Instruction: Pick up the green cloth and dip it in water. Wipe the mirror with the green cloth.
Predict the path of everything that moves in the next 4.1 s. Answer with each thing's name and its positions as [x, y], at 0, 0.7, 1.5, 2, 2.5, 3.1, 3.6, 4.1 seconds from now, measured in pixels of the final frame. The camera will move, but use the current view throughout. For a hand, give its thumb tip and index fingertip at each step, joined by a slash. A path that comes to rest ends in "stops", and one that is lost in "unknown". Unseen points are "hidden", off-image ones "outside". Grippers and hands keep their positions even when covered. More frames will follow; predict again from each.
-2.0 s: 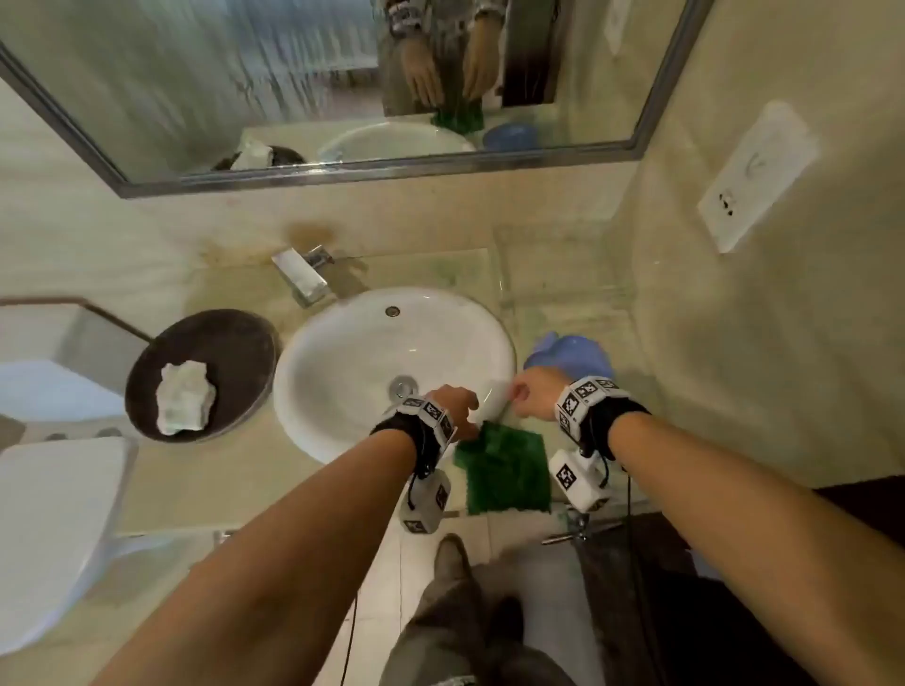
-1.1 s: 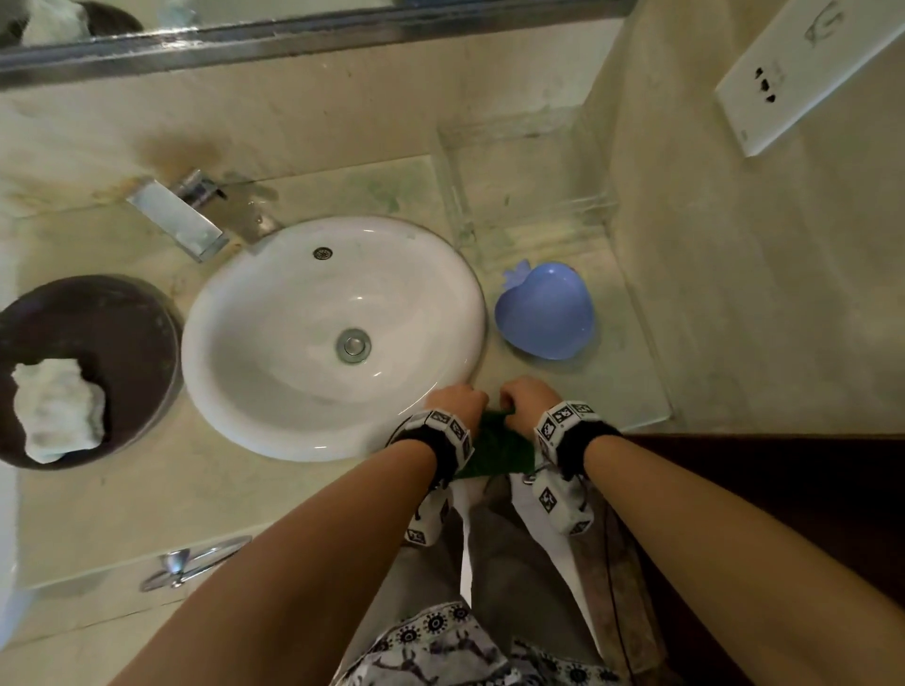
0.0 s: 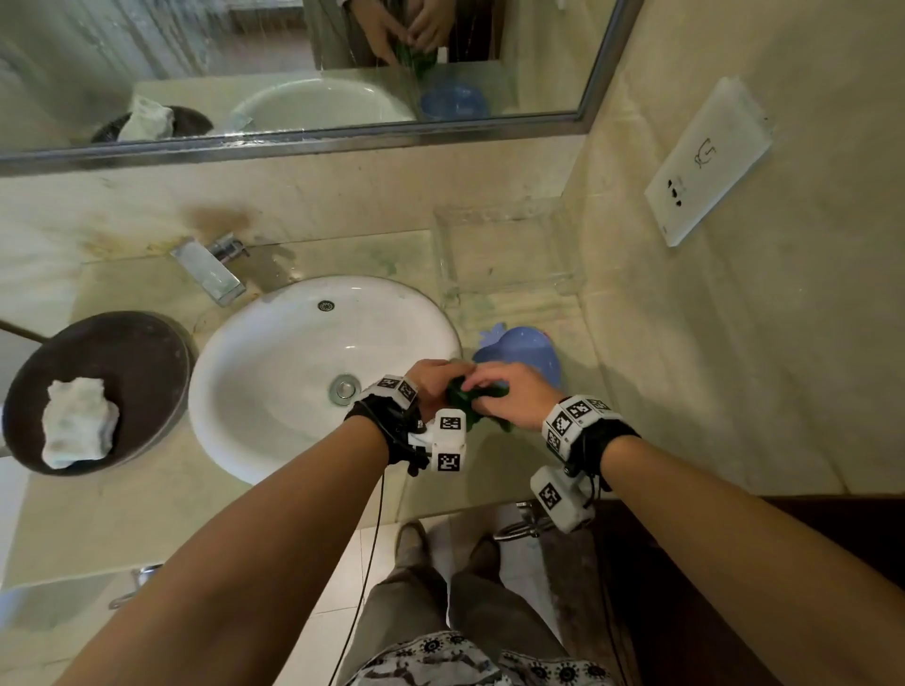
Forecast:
green cloth: [477, 402] [515, 356] [517, 375] [521, 368] [540, 366] [528, 144] outside hidden
left hand: [475, 364]/[476, 378] [464, 350]/[463, 355] [438, 410]/[451, 352] [439, 394]/[451, 350] [433, 397]/[433, 347] [410, 154]/[401, 75] outside unknown
right hand: [479, 405]/[465, 386] [525, 357]/[514, 345] [537, 383]/[528, 382] [540, 380]/[532, 373] [547, 366]/[543, 344] [532, 104]/[550, 88] outside unknown

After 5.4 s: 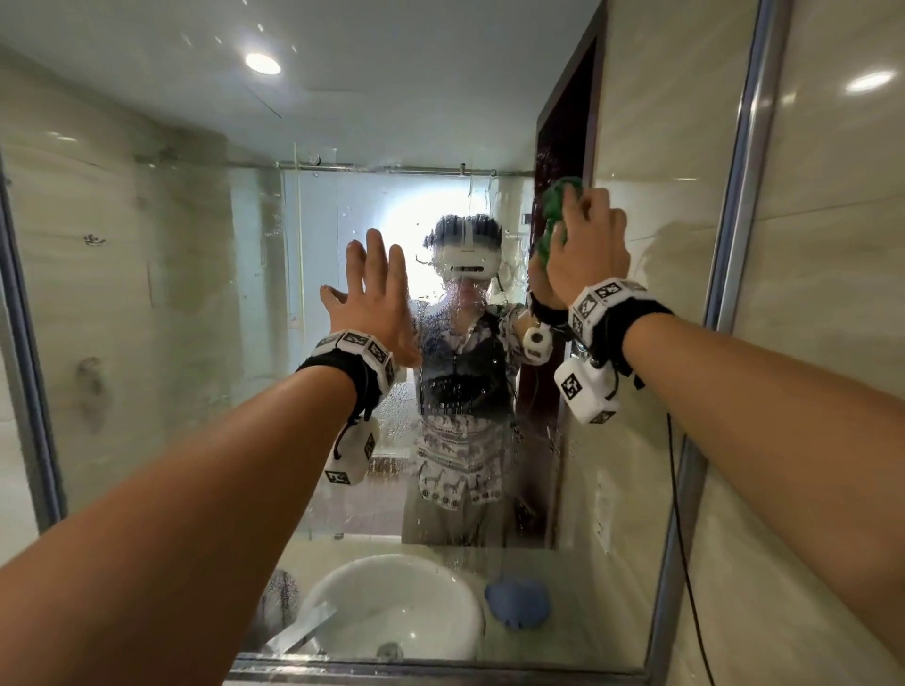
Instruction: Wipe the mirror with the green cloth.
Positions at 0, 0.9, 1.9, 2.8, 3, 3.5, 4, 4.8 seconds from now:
green cloth: [560, 206] [569, 200] [397, 291] [394, 215] [342, 311] [399, 168] [305, 327] [228, 307]
left hand: [424, 367]/[392, 250] [374, 338]/[347, 216] [362, 337]/[342, 223] [281, 347]/[242, 228] [283, 346]/[242, 227] [283, 350]/[244, 228] [281, 350]/[243, 227] [165, 351]/[142, 229]
right hand: [558, 229]/[567, 189] [573, 238]/[582, 181] [423, 313]/[384, 285] [409, 241]/[394, 200] [364, 319]/[337, 297] [397, 201]/[405, 154] [331, 347]/[309, 324] [241, 324]/[226, 301]

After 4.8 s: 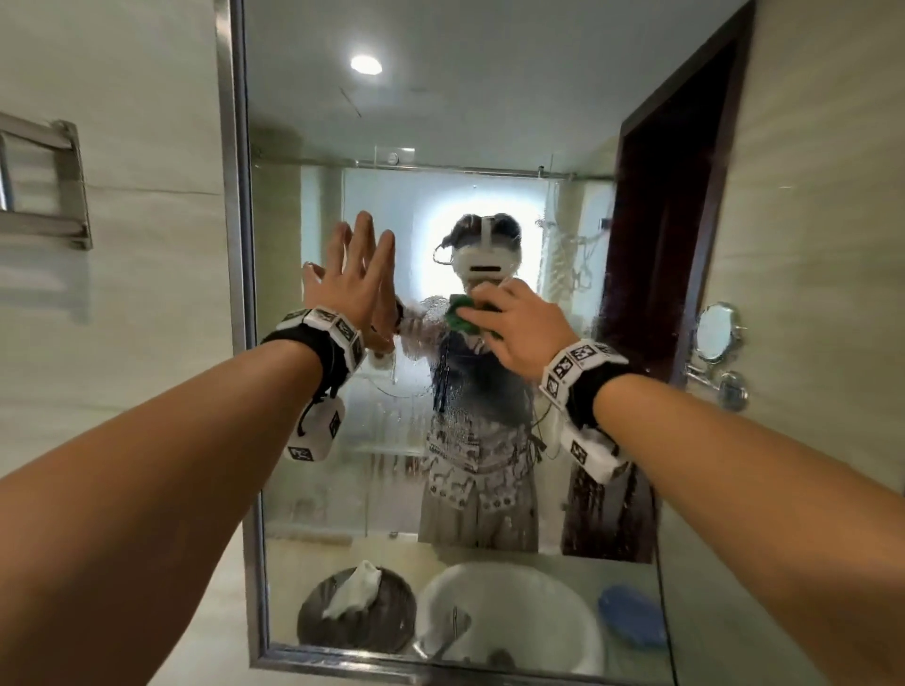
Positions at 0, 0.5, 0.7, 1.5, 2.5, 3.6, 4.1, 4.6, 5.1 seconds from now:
green cloth: [464, 314] [497, 235] [419, 316] [432, 210] [324, 283] [288, 371] [432, 365] [708, 394] outside
left hand: [394, 355]/[384, 233] [395, 352]/[385, 235] [396, 351]/[383, 235] [306, 351]/[286, 229] [306, 346]/[285, 232] [259, 348]/[247, 245] [350, 359]/[351, 289] [576, 397]/[573, 305] [664, 464]/[665, 341]
right hand: [479, 332]/[460, 308] [497, 264]/[500, 226] [437, 338]/[417, 310] [446, 244]/[434, 200] [361, 300]/[330, 270] [311, 389]/[278, 368] [443, 376]/[426, 349] [732, 407]/[710, 381] outside

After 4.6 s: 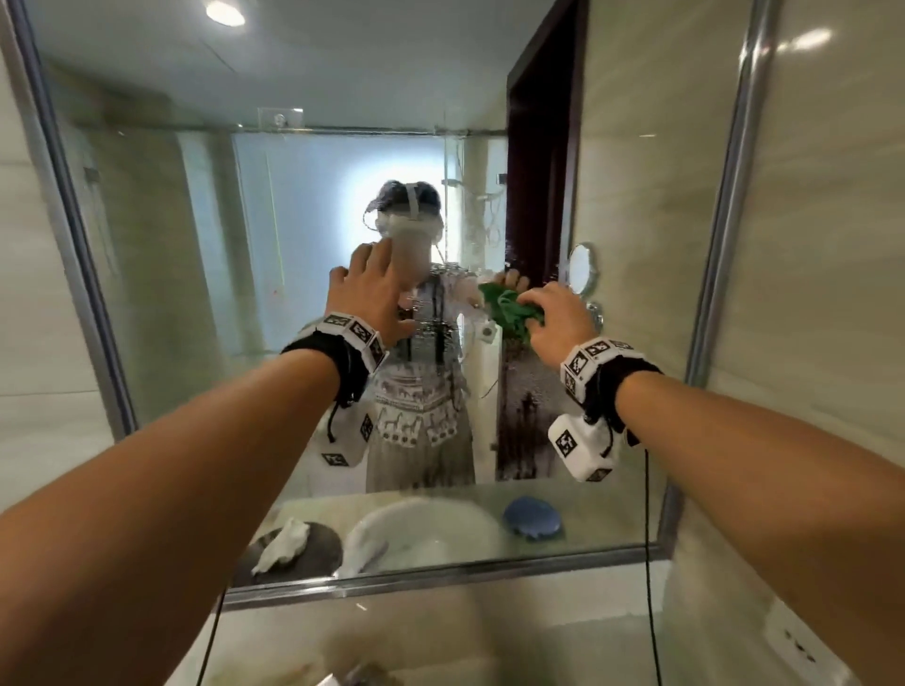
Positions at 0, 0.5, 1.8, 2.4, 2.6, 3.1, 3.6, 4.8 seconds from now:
green cloth: [516, 313] [665, 296] [539, 310] [564, 263] [564, 231] [489, 369] [504, 249] hidden
left hand: [411, 328]/[400, 248] [497, 376]/[487, 273] [497, 381]/[481, 280] [485, 366]/[481, 279] [458, 359]/[439, 271] [437, 377]/[416, 274] [440, 376]/[414, 275] [360, 382]/[335, 281]
right hand: [532, 320]/[518, 302] [681, 300]/[677, 282] [556, 324]/[543, 304] [576, 273]/[567, 249] [573, 246]/[566, 223] [500, 373]/[488, 367] [513, 262]/[506, 237] unknown

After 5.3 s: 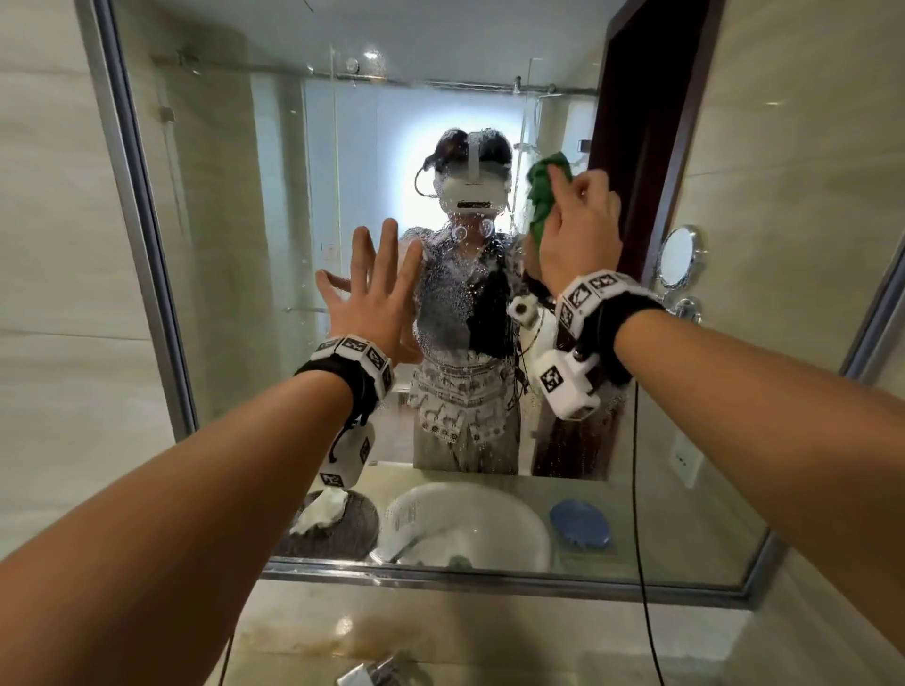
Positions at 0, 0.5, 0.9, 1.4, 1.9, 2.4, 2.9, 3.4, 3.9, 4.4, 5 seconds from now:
green cloth: [547, 191] [451, 354] [517, 201] [414, 345] [466, 190] [365, 366] [424, 211] [331, 348] [363, 196] [281, 335] [227, 351]
left hand: [428, 365]/[411, 244] [414, 347]/[411, 241] [347, 344]/[329, 234] [339, 355]/[318, 230] [339, 355]/[320, 231] [338, 353]/[318, 232] [261, 345]/[232, 230] [255, 353]/[227, 232] [197, 340]/[166, 219] [178, 342]/[152, 224] [164, 370]/[130, 247]
right hand: [553, 205]/[555, 165] [475, 358]/[449, 348] [519, 218]/[521, 179] [433, 362]/[405, 345] [472, 205]/[472, 166] [382, 379]/[368, 364] [429, 219]/[434, 180] [354, 359]/[327, 344] [369, 211]/[370, 172] [301, 357]/[267, 347] [242, 355]/[224, 364]

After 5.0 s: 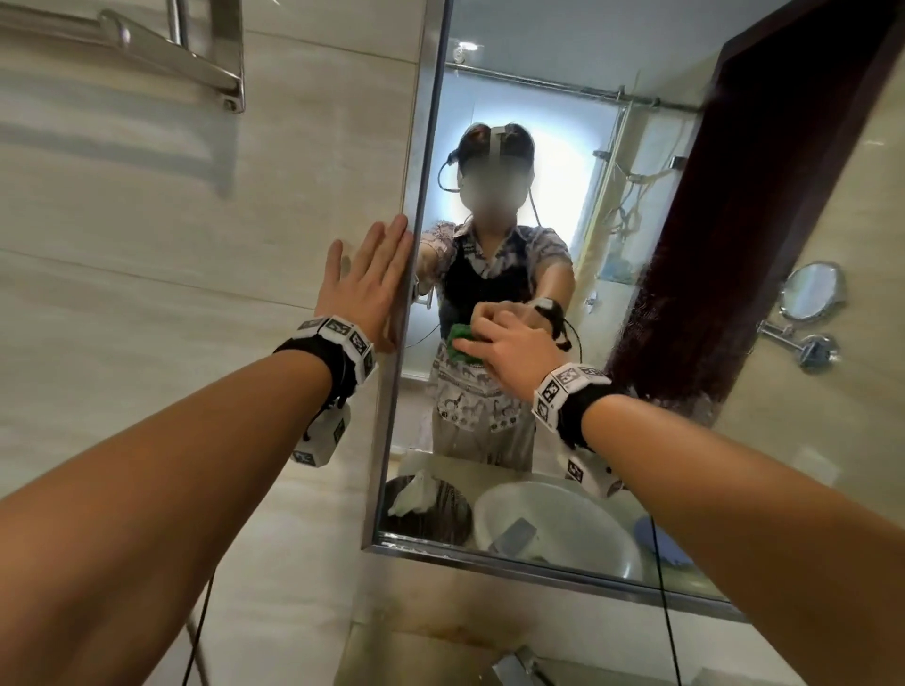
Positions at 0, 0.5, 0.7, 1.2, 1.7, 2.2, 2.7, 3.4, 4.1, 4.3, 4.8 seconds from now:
green cloth: [462, 342] [460, 208] [422, 298] [525, 376] [754, 442] outside outside outside [826, 497] outside [774, 503]
left hand: [393, 353]/[401, 233] [392, 353]/[397, 235] [394, 345]/[398, 237] [463, 360]/[467, 287] [663, 429]/[671, 356] [784, 477]/[794, 400] [780, 502]/[788, 397] [768, 501]/[774, 396] [769, 503]/[775, 398] [769, 501]/[774, 397] [764, 498]/[770, 397]
right hand: [481, 349]/[454, 354] [463, 242]/[466, 205] [441, 326]/[425, 293] [548, 384]/[522, 367] [781, 452]/[754, 434] outside outside outside [847, 512]/[823, 496] outside [797, 529]/[775, 509]

